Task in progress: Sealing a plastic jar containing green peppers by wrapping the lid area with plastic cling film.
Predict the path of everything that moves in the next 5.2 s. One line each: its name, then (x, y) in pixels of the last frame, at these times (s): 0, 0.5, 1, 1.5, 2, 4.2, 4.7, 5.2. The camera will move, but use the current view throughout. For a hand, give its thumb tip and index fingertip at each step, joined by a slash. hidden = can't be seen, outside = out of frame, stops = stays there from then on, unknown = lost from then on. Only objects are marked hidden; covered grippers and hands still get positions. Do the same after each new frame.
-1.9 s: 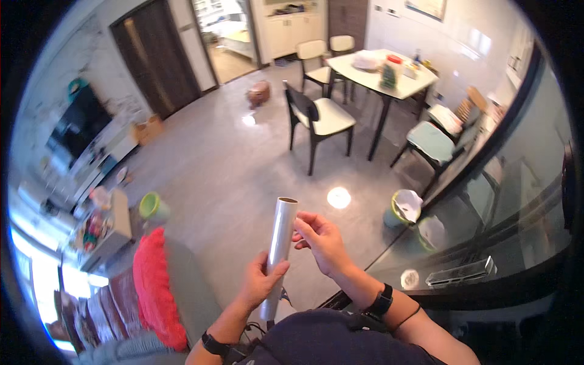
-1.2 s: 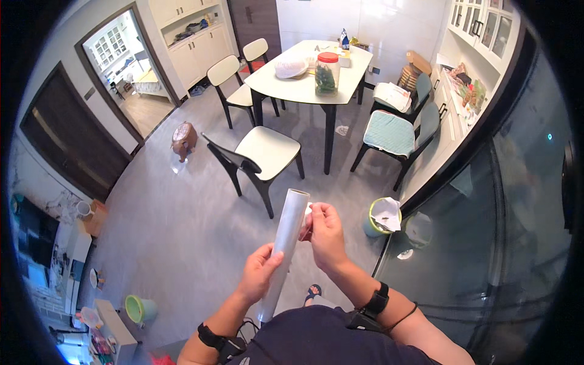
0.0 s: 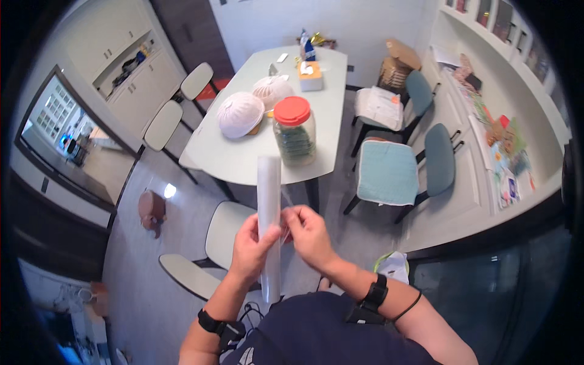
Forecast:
roll of cling film: (269, 228) (254, 142) (257, 103) (259, 87) (254, 89) (277, 81) (273, 87) (278, 91)
left hand: (279, 228)/(273, 217) (257, 133)/(255, 132) (263, 95)/(259, 96) (266, 79)/(257, 83) (252, 78)/(252, 85) (287, 88)/(284, 88) (276, 93)/(275, 93) (286, 90)/(276, 89)
right hand: (286, 210)/(281, 215) (265, 151)/(267, 156) (270, 114)/(271, 120) (274, 96)/(275, 103) (275, 97)/(276, 102) (293, 68)/(276, 81) (284, 74)/(283, 90) (290, 81)/(289, 89)

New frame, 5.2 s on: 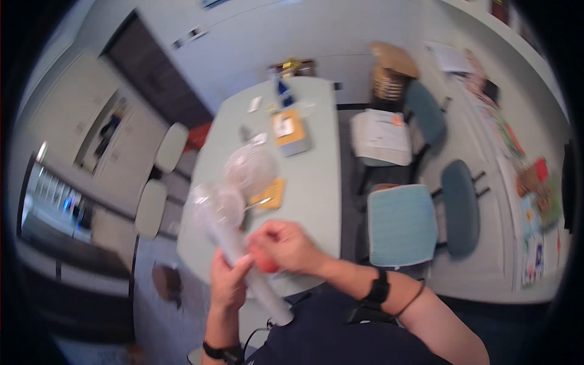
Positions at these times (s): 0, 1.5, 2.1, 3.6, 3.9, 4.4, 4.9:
roll of cling film: (239, 257) (233, 279) (224, 285) (279, 230) (275, 231) (276, 221) (277, 221)
red jar lid: (266, 256) (266, 256) (266, 256) (275, 259) (272, 256) (260, 262) (252, 261)
left hand: (249, 259)/(239, 238) (213, 268)/(228, 250) (223, 278)/(224, 263) (288, 235)/(285, 224) (284, 235)/(280, 221) (286, 225)/(283, 216) (288, 225)/(286, 215)
right hand: (251, 238)/(254, 246) (258, 219)/(262, 225) (249, 220)/(253, 226) (294, 281)/(265, 248) (298, 274)/(262, 249) (280, 281)/(257, 247) (282, 282)/(246, 254)

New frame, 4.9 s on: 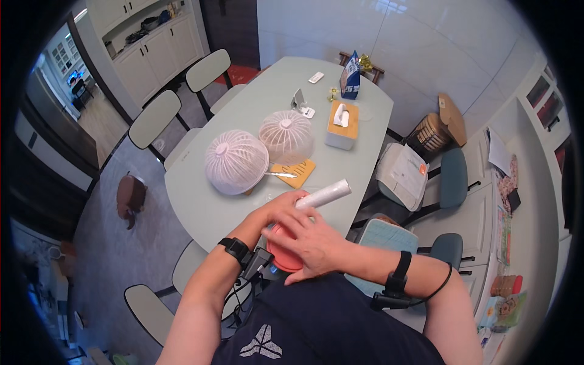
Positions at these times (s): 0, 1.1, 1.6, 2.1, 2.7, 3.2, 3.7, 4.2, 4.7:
roll of cling film: (301, 204) (298, 204) (297, 205) (288, 200) (223, 189) (205, 216) (246, 192) (223, 202) (238, 231)
red jar lid: (287, 246) (289, 247) (286, 249) (346, 203) (330, 210) stops
left hand: (312, 215)/(311, 203) (309, 215)/(307, 201) (308, 214)/(308, 203) (304, 206)/(300, 198) (234, 189)/(231, 183) (196, 205)/(212, 197) (210, 182)/(269, 164) (178, 176)/(237, 151) (238, 213)/(237, 211)
right hand: (291, 274)/(270, 230) (289, 280)/(275, 228) (300, 273)/(273, 229) (376, 187)/(344, 181) (344, 199)/(331, 202) (340, 193)/(344, 193) (298, 186)/(269, 204) (310, 166)/(294, 180) (335, 170)/(321, 180)

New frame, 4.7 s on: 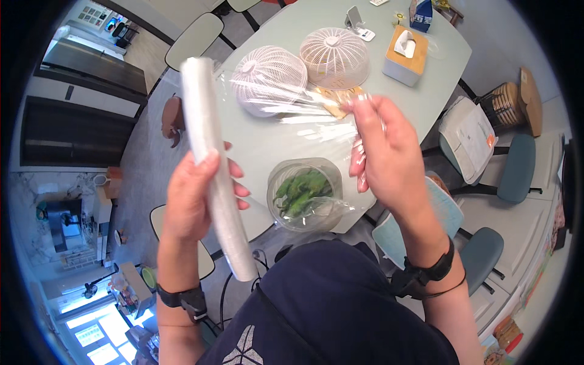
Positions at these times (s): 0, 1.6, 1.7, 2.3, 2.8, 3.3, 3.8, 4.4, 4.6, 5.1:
roll of cling film: (215, 173) (261, 183) (262, 182) (261, 188) (260, 186) (264, 187) (258, 189) stops
red jar lid: (369, 154) (369, 154) (369, 154) (369, 154) (369, 154) (369, 154) (369, 154) (371, 156) (368, 155) (406, 144)
left hand: (210, 153)/(226, 146) (272, 168)/(268, 158) (273, 169)/(269, 159) (269, 178)/(264, 164) (265, 177)/(265, 163) (272, 181)/(258, 156) (297, 238)/(270, 170) (303, 240)/(268, 172) stops
right hand: (361, 106)/(340, 117) (384, 187)/(374, 191) (380, 185)/(371, 190) (354, 187)/(354, 192) (353, 186)/(353, 189) (353, 184)/(350, 187) (356, 184)/(348, 191) (386, 158)/(394, 158) (384, 157)/(389, 157) (422, 154)/(416, 154)

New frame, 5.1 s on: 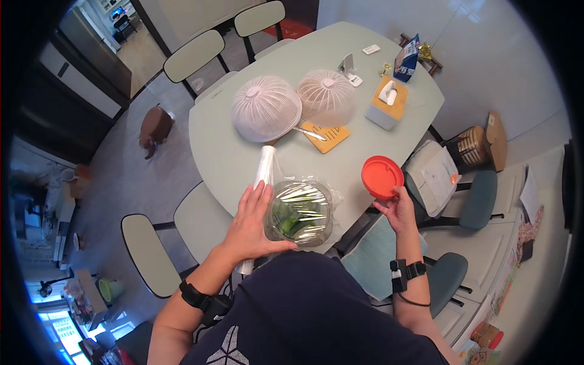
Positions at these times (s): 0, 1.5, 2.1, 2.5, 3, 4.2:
roll of cling film: (257, 205) (257, 205) (258, 207) (267, 210) (261, 195) (312, 159)
red jar lid: (382, 177) (292, 213) (299, 210) (296, 212) (293, 215) (299, 202)
left hand: (292, 250)/(267, 187) (305, 240)/(284, 183) (301, 240)/(278, 182) (287, 214)/(274, 192) (274, 199)/(273, 186) (305, 178)/(311, 152)
right hand: (395, 186)/(389, 186) (304, 246)/(290, 187) (295, 238)/(319, 179) (303, 238)/(306, 180) (295, 242)/(303, 183) (324, 195)/(340, 150)

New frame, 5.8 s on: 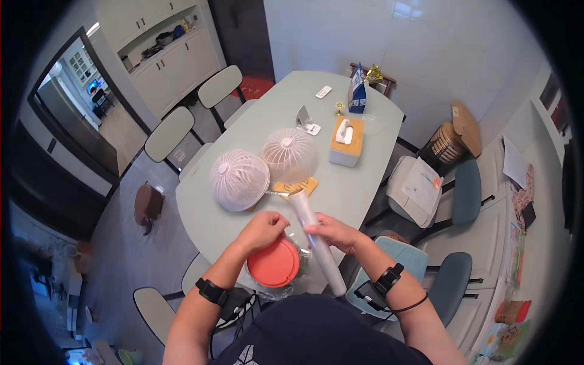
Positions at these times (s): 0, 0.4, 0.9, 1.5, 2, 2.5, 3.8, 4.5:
roll of cling film: (318, 243) (314, 239) (321, 234) (340, 232) (399, 229) (338, 235) (324, 213) (324, 213)
red jar lid: (273, 261) (273, 261) (273, 261) (273, 261) (273, 261) (273, 261) (273, 261) (255, 245)
clear plastic jar of green peppers: (281, 264) (281, 264) (281, 264) (281, 264) (281, 264) (281, 264) (281, 264) (263, 252)
left hand: (285, 222)/(286, 228) (287, 225)/(283, 234) (290, 222)/(288, 230) (285, 230)/(278, 236) (273, 231)/(266, 238) (283, 267)/(260, 227) (270, 283)/(255, 221) (270, 280)/(249, 231)
right hand: (305, 228)/(303, 226) (296, 228)/(292, 223) (307, 217)/(299, 212) (335, 209)/(329, 206) (396, 201)/(397, 205) (328, 214)/(339, 198) (292, 273)/(296, 227) (257, 273)/(258, 220)

